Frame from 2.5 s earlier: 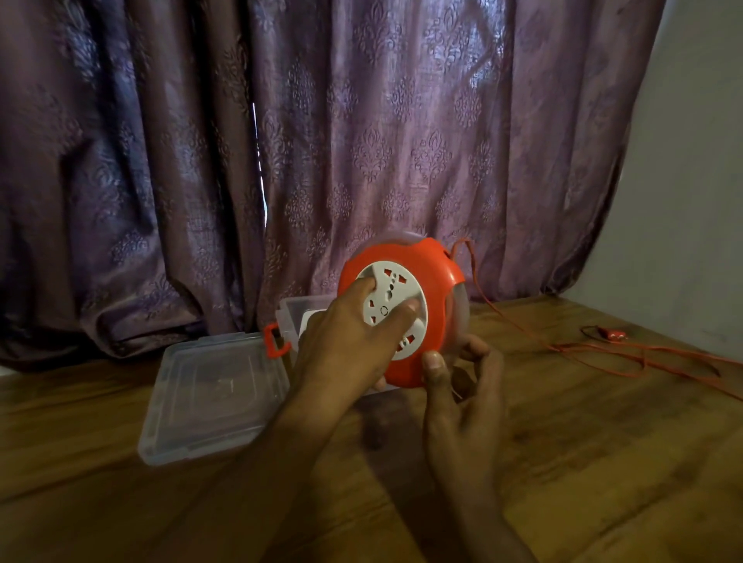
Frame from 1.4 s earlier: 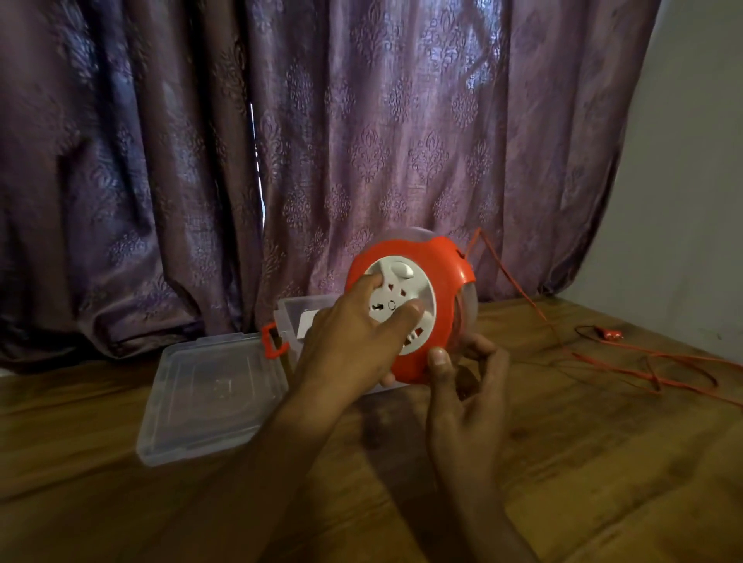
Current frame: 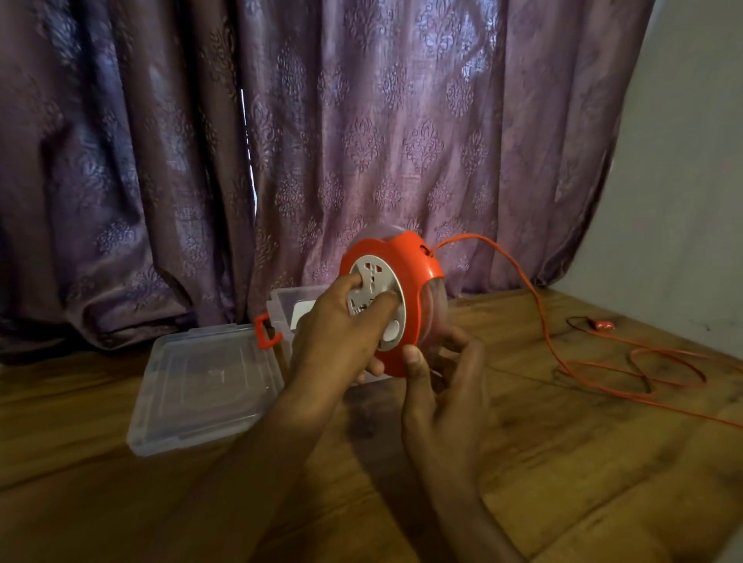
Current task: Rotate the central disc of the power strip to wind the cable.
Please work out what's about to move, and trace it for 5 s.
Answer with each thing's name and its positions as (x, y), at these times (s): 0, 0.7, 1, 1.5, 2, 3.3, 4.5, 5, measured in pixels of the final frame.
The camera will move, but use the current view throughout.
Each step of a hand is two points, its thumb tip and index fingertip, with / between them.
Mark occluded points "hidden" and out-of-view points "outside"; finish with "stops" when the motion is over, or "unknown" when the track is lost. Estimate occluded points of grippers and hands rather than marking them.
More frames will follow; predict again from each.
orange and white extension cord reel: (390, 302) (389, 311) (399, 301) (386, 305) (392, 304) (361, 292) (362, 291) (384, 287)
left hand: (396, 294)/(378, 271) (375, 326)/(419, 289) (401, 302)/(379, 257) (409, 308)/(382, 249) (374, 320)/(417, 262) (365, 323)/(390, 258) (371, 301)/(376, 240) (380, 279)/(363, 236)
right hand: (411, 348)/(432, 332) (426, 342)/(434, 339) (432, 334)/(444, 329) (422, 339)/(433, 330) (435, 341)/(438, 331) (407, 302)/(405, 297) (395, 308)/(401, 304) (417, 297)/(423, 304)

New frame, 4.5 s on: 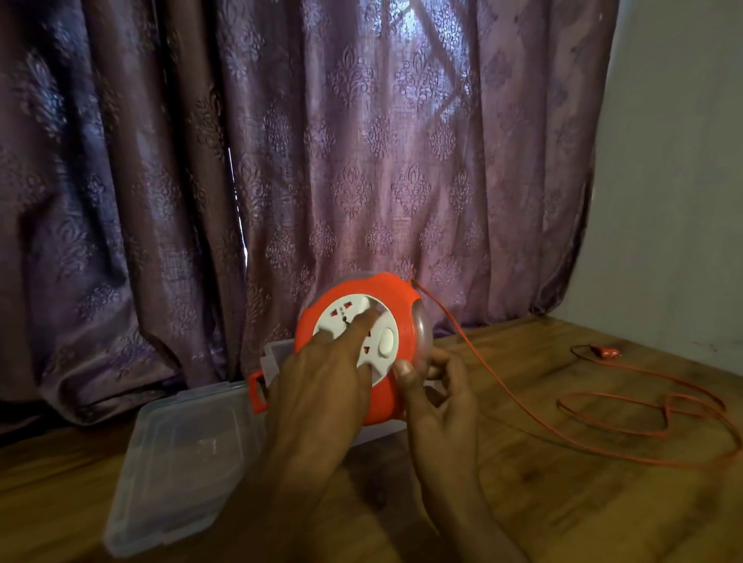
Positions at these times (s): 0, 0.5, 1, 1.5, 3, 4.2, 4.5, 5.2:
orange and white extension cord reel: (362, 346) (385, 341) (366, 348) (362, 345) (378, 345) (367, 350) (362, 352) (365, 346)
left hand: (372, 355)/(374, 290) (381, 334)/(360, 289) (369, 326)/(329, 318) (356, 323)/(332, 322) (382, 359)/(400, 292) (379, 387)/(405, 316) (355, 378)/(399, 330) (391, 344)/(352, 288)
right hand: (399, 364)/(405, 357) (420, 349)/(428, 353) (388, 371)/(405, 354) (391, 372)/(407, 348) (429, 347)/(428, 348) (426, 355)/(419, 343) (425, 357)/(416, 346) (404, 366)/(416, 343)

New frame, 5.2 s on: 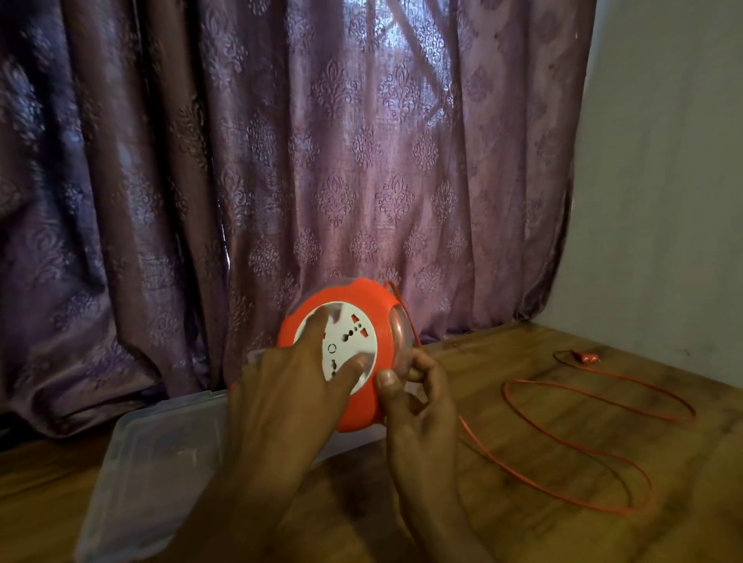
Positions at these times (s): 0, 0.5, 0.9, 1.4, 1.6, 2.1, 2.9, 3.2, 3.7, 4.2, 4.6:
orange and white extension cord reel: (345, 354) (348, 353) (355, 355) (352, 343) (349, 347) (373, 342) (356, 352) (374, 339) (348, 342) (374, 342) (345, 346)
left hand: (370, 352)/(332, 297) (371, 363)/(355, 296) (346, 371)/(390, 334) (368, 336)/(335, 296) (365, 358)/(348, 296) (348, 332)/(344, 304) (338, 367)/(381, 317) (350, 333)/(344, 308) (363, 345)/(329, 298) (340, 329)/(339, 299) (354, 326)/(330, 310)
right hand: (383, 374)/(395, 351) (381, 372)/(385, 350) (395, 365)/(393, 352) (384, 371)/(396, 345) (379, 372)/(391, 352) (406, 361)/(413, 344) (393, 367)/(398, 350) (402, 356)/(415, 342) (376, 376)/(395, 348) (404, 361)/(411, 345) (373, 379)/(388, 354)

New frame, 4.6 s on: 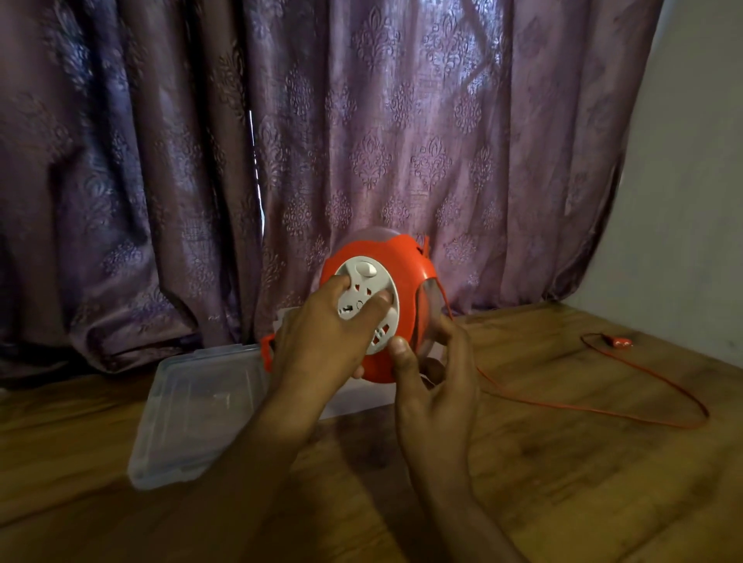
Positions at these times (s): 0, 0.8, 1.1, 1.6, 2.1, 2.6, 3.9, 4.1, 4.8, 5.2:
orange and white extension cord reel: (377, 305) (400, 297) (389, 302) (382, 301) (384, 306) (404, 301) (395, 300) (383, 300) (386, 305) (405, 295)
left hand: (388, 286)/(363, 270) (392, 290)/(374, 271) (385, 288)/(363, 273) (372, 277)/(374, 289) (382, 326)/(403, 267) (377, 283)/(371, 266) (385, 280)/(369, 272) (382, 279)/(373, 293) (382, 322)/(401, 261) (386, 282)/(374, 270)
right hand: (404, 338)/(419, 316) (425, 329)/(445, 309) (408, 335)/(431, 312) (401, 339)/(422, 316) (411, 335)/(428, 317) (426, 328)/(445, 311) (412, 334)/(436, 314) (402, 339)/(424, 315) (412, 334)/(429, 320) (426, 328)/(450, 310)

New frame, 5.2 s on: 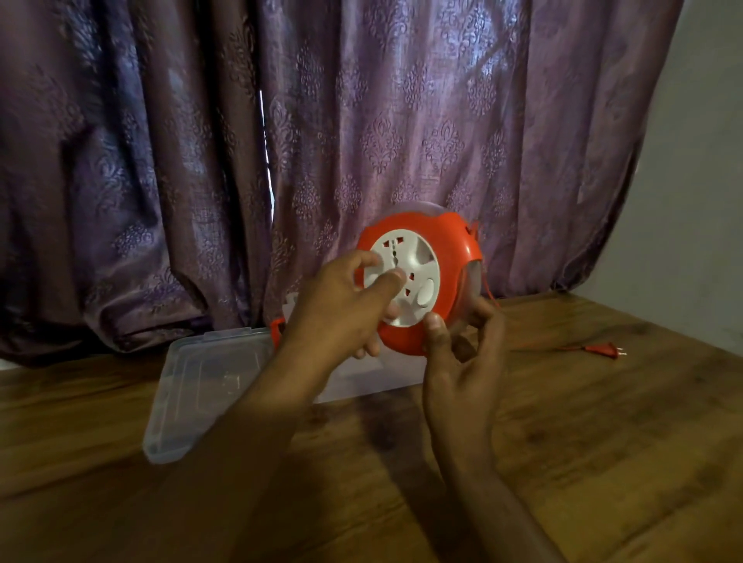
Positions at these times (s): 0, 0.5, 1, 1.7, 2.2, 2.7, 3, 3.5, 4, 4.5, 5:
orange and white extension cord reel: (417, 279) (388, 282) (399, 289) (392, 280) (397, 284) (414, 283) (416, 285) (389, 289) (393, 290) (404, 287) (391, 285)
left hand: (398, 265)/(385, 253) (385, 270)/(373, 268) (395, 304)/(413, 241) (386, 256)/(384, 273) (405, 297)/(387, 237) (401, 284)/(396, 216) (411, 274)/(389, 259) (394, 285)/(373, 260) (404, 306)/(401, 239) (393, 298)/(422, 246) (390, 262)/(375, 268)
right hand: (438, 311)/(462, 294) (404, 322)/(426, 301) (422, 317)/(441, 305) (410, 320)/(434, 298) (418, 319)/(440, 301) (438, 310)/(455, 300) (430, 316)/(453, 303) (403, 328)/(427, 309) (419, 322)/(438, 303) (430, 313)/(446, 300) (411, 323)/(433, 306)

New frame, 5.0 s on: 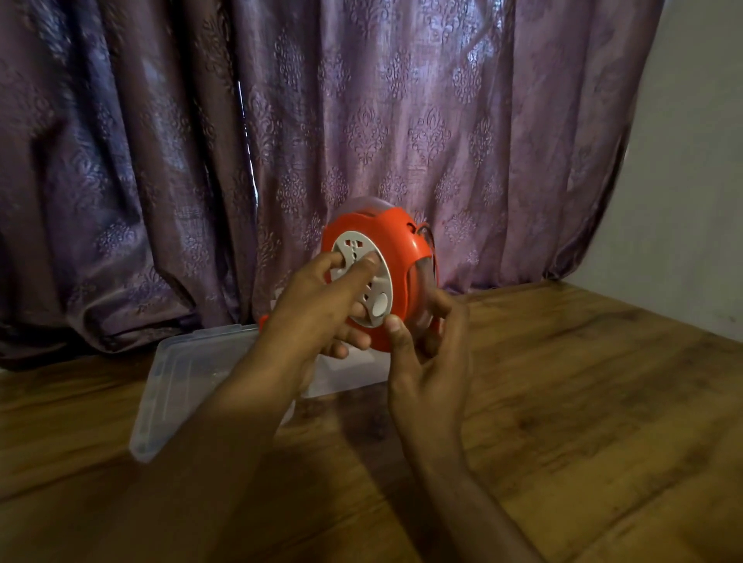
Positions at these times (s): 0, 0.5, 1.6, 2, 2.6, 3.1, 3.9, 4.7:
orange and white extension cord reel: (376, 276) (380, 272) (398, 269) (375, 275) (371, 279) (384, 287) (377, 279) (380, 271)
left hand: (374, 252)/(361, 260) (393, 279)/(361, 228) (385, 258)/(369, 244) (372, 258)/(372, 272) (377, 270)/(352, 249) (395, 279)/(364, 250) (396, 273)/(360, 238) (397, 272)/(356, 230)
right hand: (396, 314)/(418, 296) (397, 312)/(419, 293) (420, 305)/(442, 285) (395, 318)/(416, 293) (395, 312)/(411, 291) (462, 278)/(453, 275) (439, 277)/(437, 270) (419, 290)/(431, 270)

